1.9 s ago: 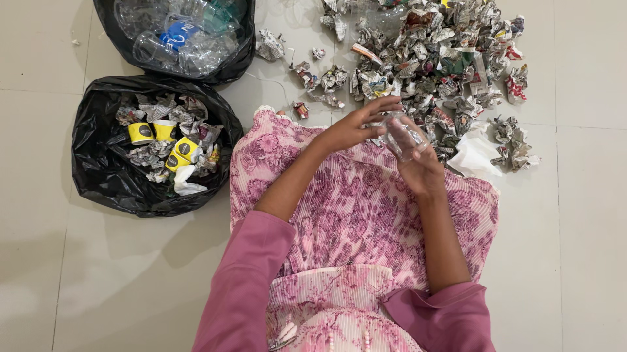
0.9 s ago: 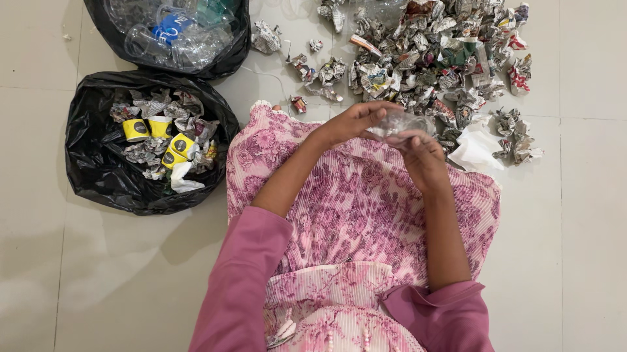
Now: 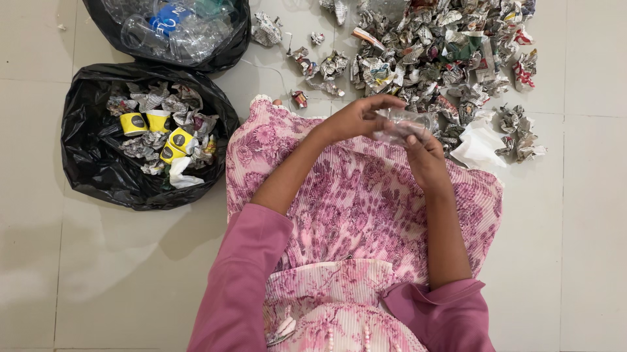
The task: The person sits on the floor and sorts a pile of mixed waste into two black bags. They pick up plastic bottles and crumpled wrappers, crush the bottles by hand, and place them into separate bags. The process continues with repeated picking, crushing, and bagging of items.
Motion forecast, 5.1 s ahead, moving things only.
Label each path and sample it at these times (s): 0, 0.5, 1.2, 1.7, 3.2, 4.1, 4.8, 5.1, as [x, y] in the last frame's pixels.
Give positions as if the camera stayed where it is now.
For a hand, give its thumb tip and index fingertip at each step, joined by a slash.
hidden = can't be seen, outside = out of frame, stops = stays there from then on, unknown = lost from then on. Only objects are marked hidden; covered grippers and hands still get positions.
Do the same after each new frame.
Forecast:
clear plastic cup: [406, 127] [407, 134] [408, 135] [411, 134] [413, 128] [398, 137] [401, 110] [411, 118]
left hand: [391, 125]/[403, 106] [393, 143]/[410, 108] [392, 135]/[409, 98] [391, 135]/[409, 96] [387, 126]/[405, 99] [387, 116]/[400, 117] [379, 93]/[396, 97] [371, 100]/[371, 82]
right hand: [408, 136]/[400, 130] [395, 161]/[396, 122] [393, 163]/[403, 116] [394, 161]/[399, 127] [404, 145]/[408, 121] [386, 153]/[379, 138] [396, 130]/[440, 109] [392, 124]/[418, 104]

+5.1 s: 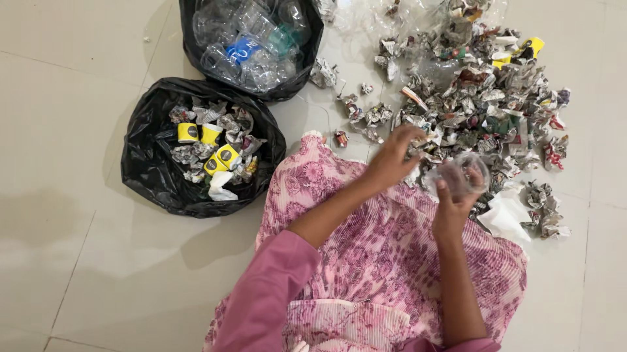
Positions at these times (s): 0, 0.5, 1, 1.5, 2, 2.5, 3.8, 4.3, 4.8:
clear plastic cup: [459, 178] [361, 93] [257, 46] [234, 25] outside hidden hidden hidden hidden
left hand: [423, 155]/[426, 139] [230, 64]/[186, 71] [222, 74]/[216, 79] [210, 65]/[205, 67] [208, 64]/[203, 65] [214, 65]/[197, 68] [376, 103]/[381, 99] [373, 107]/[377, 101] [375, 96]/[377, 86]
right hand: [441, 180]/[468, 167] [344, 109]/[368, 77] [248, 62]/[268, 31] [219, 37]/[243, 17] [219, 13]/outside [229, 8]/outside [500, 215]/[523, 200] stops

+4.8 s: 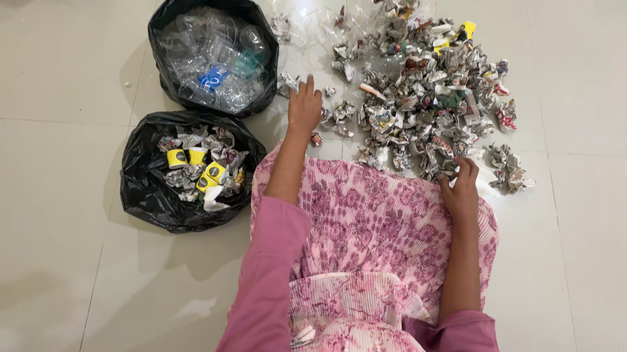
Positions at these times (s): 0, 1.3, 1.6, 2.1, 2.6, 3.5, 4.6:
left hand: [315, 102]/[314, 95] [341, 68]/[349, 40] [381, 147]/[368, 133] [380, 183]/[384, 149] [380, 177]/[391, 150] [384, 183]/[374, 137] [372, 146]/[381, 146]
right hand: [441, 176]/[456, 159] [438, 179]/[455, 163] [437, 178]/[448, 157] [379, 191]/[381, 172] [382, 187]/[380, 178] [383, 181]/[377, 173] [382, 182]/[378, 165]

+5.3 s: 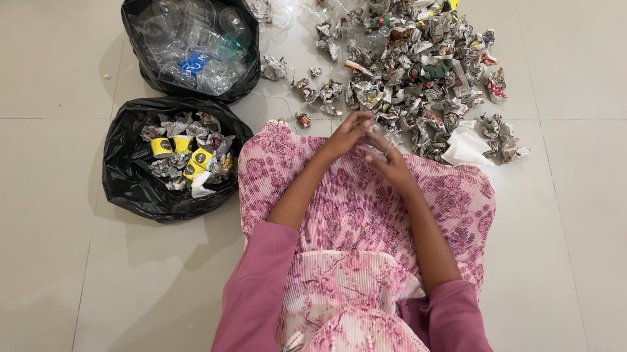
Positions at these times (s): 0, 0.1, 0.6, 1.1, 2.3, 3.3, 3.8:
clear plastic cup: [377, 140] [379, 139] [387, 139] [386, 139] [382, 142] [381, 124] [355, 84]
left hand: [368, 121]/[373, 117] [371, 123]/[373, 114] [374, 134]/[378, 115] [374, 137]/[379, 119] [373, 148]/[375, 122] [372, 137]/[364, 115] [327, 102]/[298, 72]
right hand: [366, 158]/[368, 135] [372, 155]/[371, 133] [383, 151]/[377, 132] [380, 153]/[379, 132] [392, 144]/[382, 138] [411, 145]/[428, 130] [347, 88]/[363, 79]

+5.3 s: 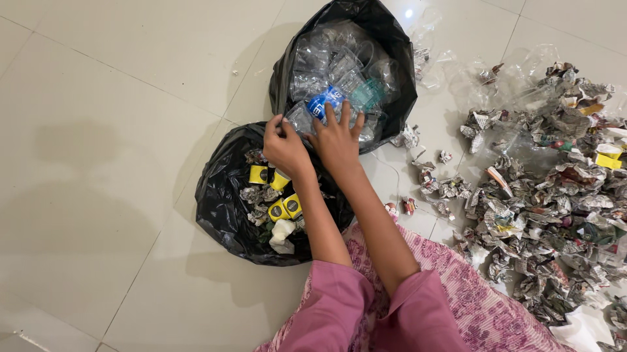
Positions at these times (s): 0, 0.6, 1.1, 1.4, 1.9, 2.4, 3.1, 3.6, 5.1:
clear plastic cup: hidden hidden hidden hidden hidden hidden [521, 151] [511, 140] [521, 253]
left hand: [284, 121]/[280, 118] [298, 118]/[275, 120] [297, 129]/[273, 120] [294, 130]/[272, 120] [297, 124]/[276, 123] [283, 114]/[263, 116] [365, 125]/[359, 124] [470, 158]/[469, 156] [505, 253]/[540, 238]
right hand: [309, 136]/[318, 121] [349, 117]/[350, 104] [324, 131]/[324, 98] [322, 126]/[305, 121] [350, 112]/[340, 90] [508, 247]/[522, 228] [521, 265]/[529, 248] [475, 144]/[482, 133] [499, 252]/[498, 231]

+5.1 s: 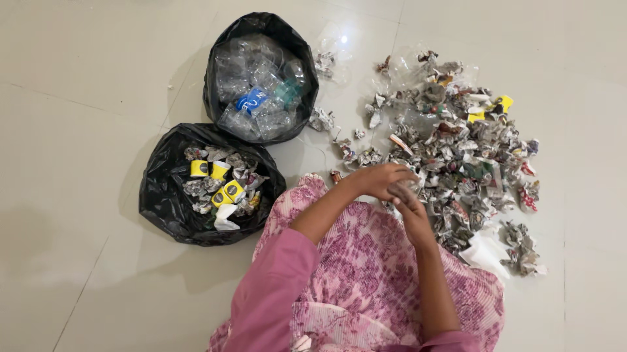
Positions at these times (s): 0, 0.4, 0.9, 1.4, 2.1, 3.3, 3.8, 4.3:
clear plastic cup: [404, 193] [396, 191] [394, 190] [399, 188] [372, 138] [216, 88] [215, 87] [216, 83]
left hand: [401, 200]/[420, 181] [399, 164]/[406, 170] [398, 165]/[402, 175] [402, 164]/[409, 172] [352, 130]/[362, 123] [198, 104]/[185, 99] [191, 97]/[189, 98] [197, 89]/[178, 81]
right hand: [395, 199]/[393, 184] [376, 206]/[387, 178] [381, 199]/[391, 180] [397, 196]/[397, 172] [361, 144]/[380, 133] [209, 104]/[230, 90] [225, 114]/[209, 90] [255, 89]/[255, 61]

